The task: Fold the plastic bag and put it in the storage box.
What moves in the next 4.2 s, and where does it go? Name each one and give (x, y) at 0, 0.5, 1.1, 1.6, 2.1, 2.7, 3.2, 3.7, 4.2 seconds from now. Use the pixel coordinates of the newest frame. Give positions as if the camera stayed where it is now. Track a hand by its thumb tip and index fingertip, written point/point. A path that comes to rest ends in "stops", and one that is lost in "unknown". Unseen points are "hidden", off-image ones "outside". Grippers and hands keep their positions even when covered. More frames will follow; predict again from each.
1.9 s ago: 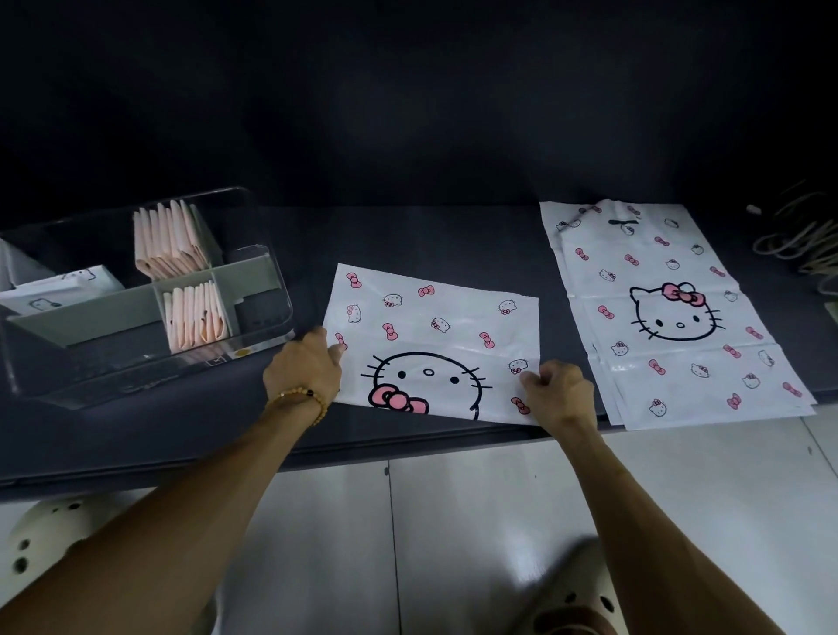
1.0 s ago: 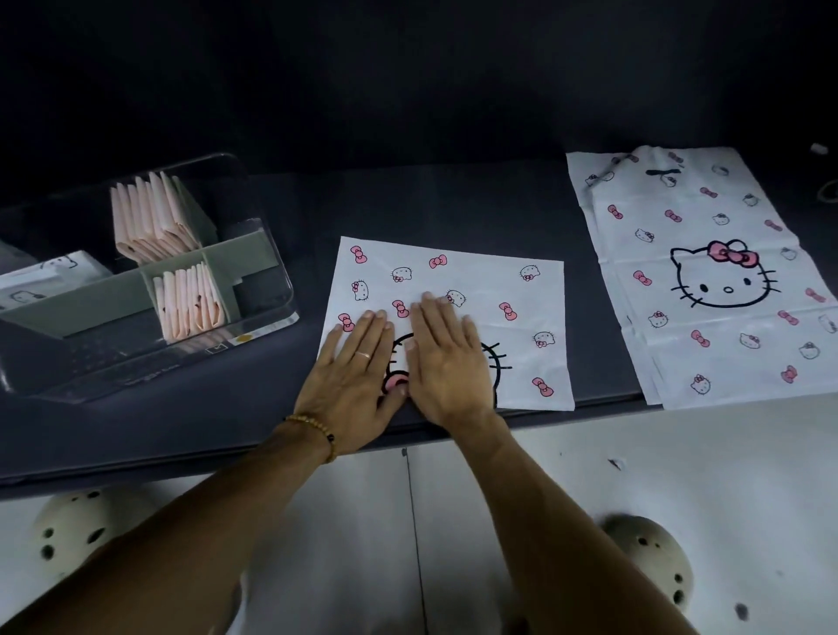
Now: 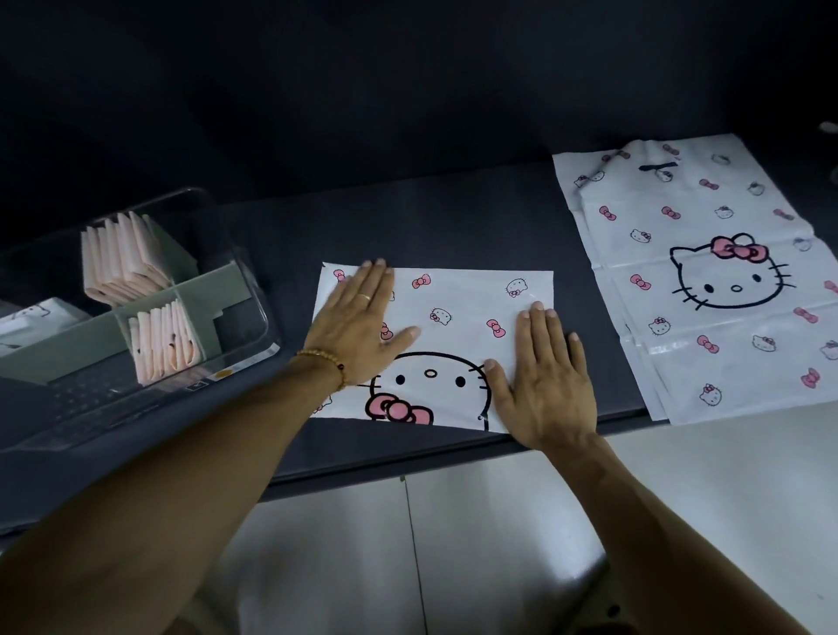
white Hello Kitty plastic bag: (432, 347) (438, 348) (434, 350) (430, 352) (433, 344) (432, 394) stops
left hand: (414, 325)/(386, 266) (399, 323)/(372, 261) (413, 348)/(392, 275) (417, 432)/(414, 359) (386, 367)/(382, 377) (329, 363)/(310, 364) (358, 397)/(356, 345) (362, 421)/(351, 347) (363, 418)/(353, 346)
right hand: (491, 359)/(529, 315) (394, 299)/(403, 263) (499, 309)/(536, 267) (473, 434)/(476, 379) (549, 389)/(549, 406) (552, 397)/(562, 424) (550, 398)/(561, 390) (382, 396)/(394, 344) (427, 402)/(432, 347)

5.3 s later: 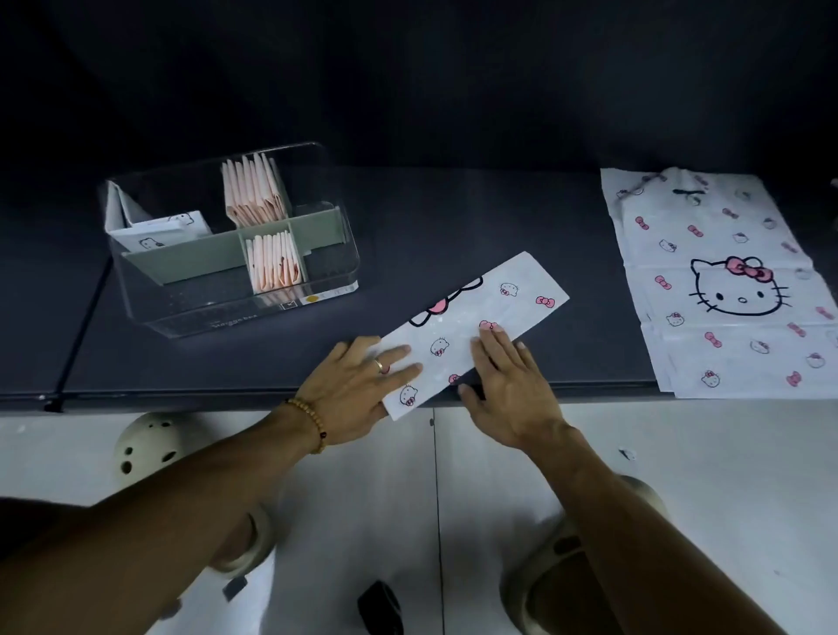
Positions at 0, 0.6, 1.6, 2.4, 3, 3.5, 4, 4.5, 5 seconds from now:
white Hello Kitty plastic bag: (461, 330) (461, 315) (443, 328) (436, 330) (433, 350) (396, 346) (394, 326) (396, 322) (413, 327)
left hand: (391, 405)/(415, 361) (416, 330)/(412, 347) (414, 350)/(401, 315) (460, 338)/(466, 304) (424, 360)/(430, 289) (389, 409)/(383, 351) (362, 319)/(353, 344) (378, 317)/(376, 290) (408, 323)/(406, 293)
right hand: (461, 384)/(471, 335) (479, 338)/(478, 358) (488, 314)/(492, 303) (473, 353)/(491, 321) (479, 371)/(479, 331) (430, 402)/(425, 361) (425, 332)/(437, 351) (417, 317)/(430, 320) (422, 323)/(423, 296)

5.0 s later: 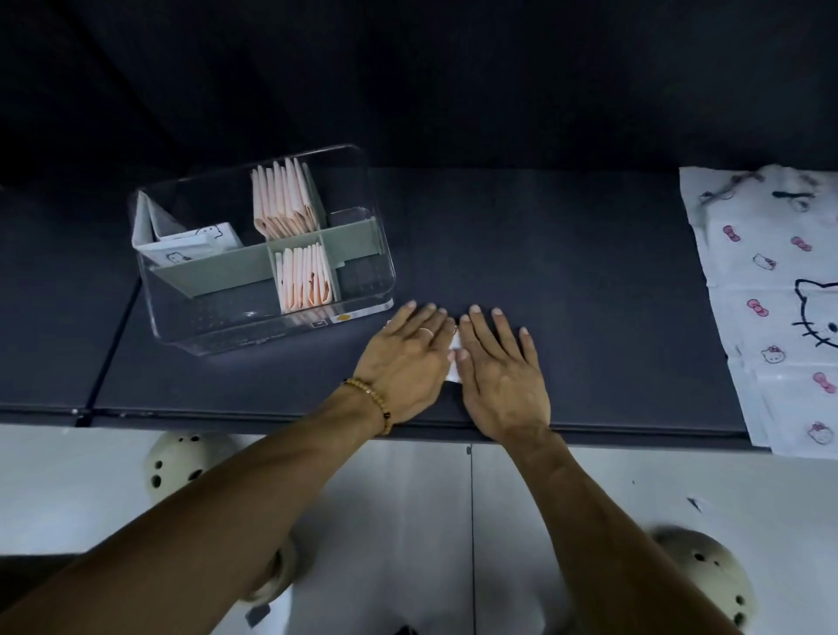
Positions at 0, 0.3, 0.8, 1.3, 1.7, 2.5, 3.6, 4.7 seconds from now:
white Hello Kitty plastic bag: (453, 354) (449, 356) (417, 353) (419, 365) (405, 351) (241, 208) (225, 224) (225, 224)
white Hello Kitty plastic bag: (795, 309) (795, 309) (795, 309) (795, 309) (795, 309) (795, 309) (795, 309) outside
left hand: (448, 349)/(446, 313) (444, 344)/(447, 313) (365, 367)/(368, 323) (427, 360)/(408, 328) (405, 345)/(384, 332) (140, 233)/(129, 239) (181, 254)/(186, 239) (664, 373)/(674, 369)
right hand: (464, 350)/(465, 316) (462, 352)/(465, 320) (460, 351)/(460, 320) (460, 354)/(460, 322) (422, 331)/(420, 356) (234, 195)/(226, 208) (256, 183)/(243, 180) (816, 398)/(800, 397)

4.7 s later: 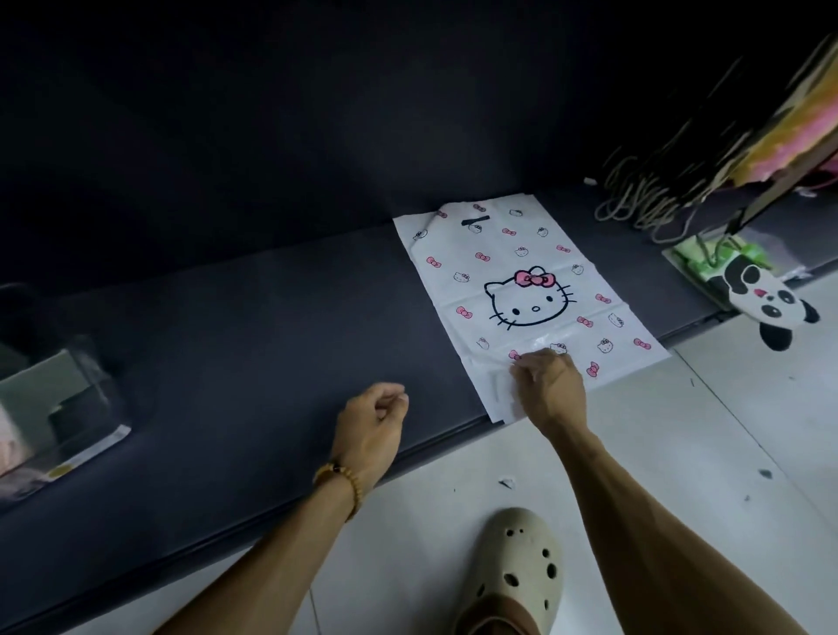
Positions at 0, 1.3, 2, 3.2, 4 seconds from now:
white Hello Kitty plastic bag: (528, 301) (260, 397) (279, 405) (311, 397) (312, 396)
left hand: (400, 395)/(408, 389) (180, 426)/(187, 437) (176, 440)/(177, 448) (279, 450)/(273, 405) (289, 458)/(270, 398)
right hand: (522, 366)/(517, 368) (371, 348)/(380, 360) (391, 378)/(402, 398) (423, 389)/(431, 409) (340, 451)/(351, 393)

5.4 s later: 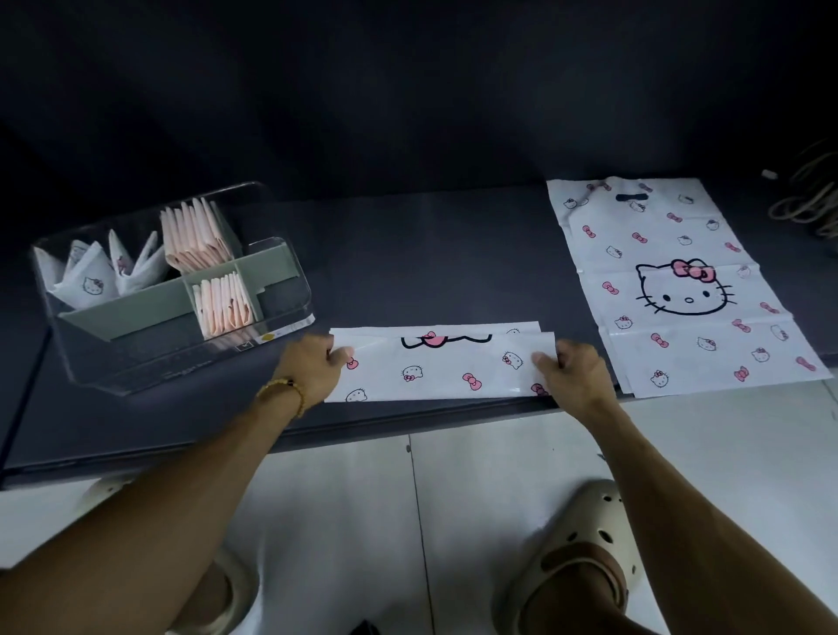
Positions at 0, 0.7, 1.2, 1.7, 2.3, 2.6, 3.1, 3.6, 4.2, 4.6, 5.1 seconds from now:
white Hello Kitty plastic bag: (443, 363) (438, 358) (436, 360) (444, 359) (445, 357) (428, 360) (423, 335) (414, 336) (418, 352) (447, 347) (437, 342)
left hand: (346, 346)/(327, 369) (345, 342)/(322, 336) (378, 379)/(382, 333) (380, 382)/(381, 332) (382, 382)/(381, 336) (386, 449)/(368, 384) (386, 397)/(370, 397) (385, 348)/(375, 370) (401, 353)/(411, 317) (422, 348)/(421, 316) (465, 365)/(482, 330)
right hand: (539, 356)/(550, 375) (531, 334)/(544, 345) (533, 330)/(554, 328) (416, 368)/(418, 329) (515, 346)/(534, 313) (463, 394)/(466, 372) (424, 377)/(424, 403) (445, 350)/(448, 365) (452, 346)/(458, 358) (483, 350)/(491, 337) (475, 375)/(492, 341)

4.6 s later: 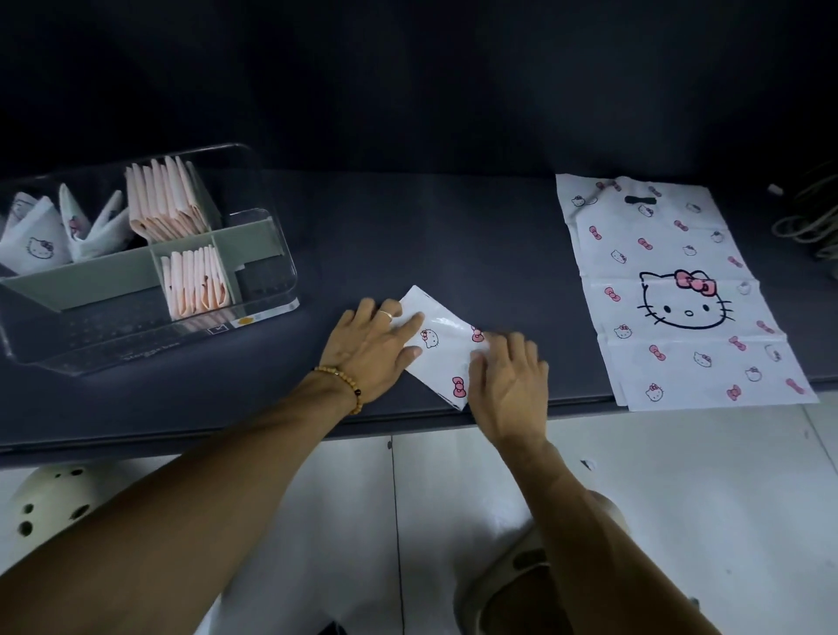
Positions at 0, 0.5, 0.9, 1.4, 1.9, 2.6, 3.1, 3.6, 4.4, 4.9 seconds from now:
white Hello Kitty plastic bag: (441, 346) (431, 340) (446, 349) (407, 368) (406, 368) (412, 358) (425, 362) (426, 360) (414, 360) (398, 357)
left hand: (415, 345)/(415, 310) (458, 366)/(479, 330) (459, 371)/(434, 295) (413, 405)/(410, 324) (386, 406)/(389, 392) (384, 328)/(360, 324) (411, 362)/(415, 324) (415, 354)/(428, 323) (418, 343)/(406, 320) (405, 340)/(407, 340)
right hand: (479, 352)/(489, 338) (470, 378)/(488, 342) (467, 378)/(487, 347) (421, 444)/(416, 372) (430, 411)/(427, 387) (442, 348)/(454, 359) (445, 369)/(446, 335) (450, 368)/(450, 337) (447, 368)/(448, 337) (435, 339)/(427, 329)

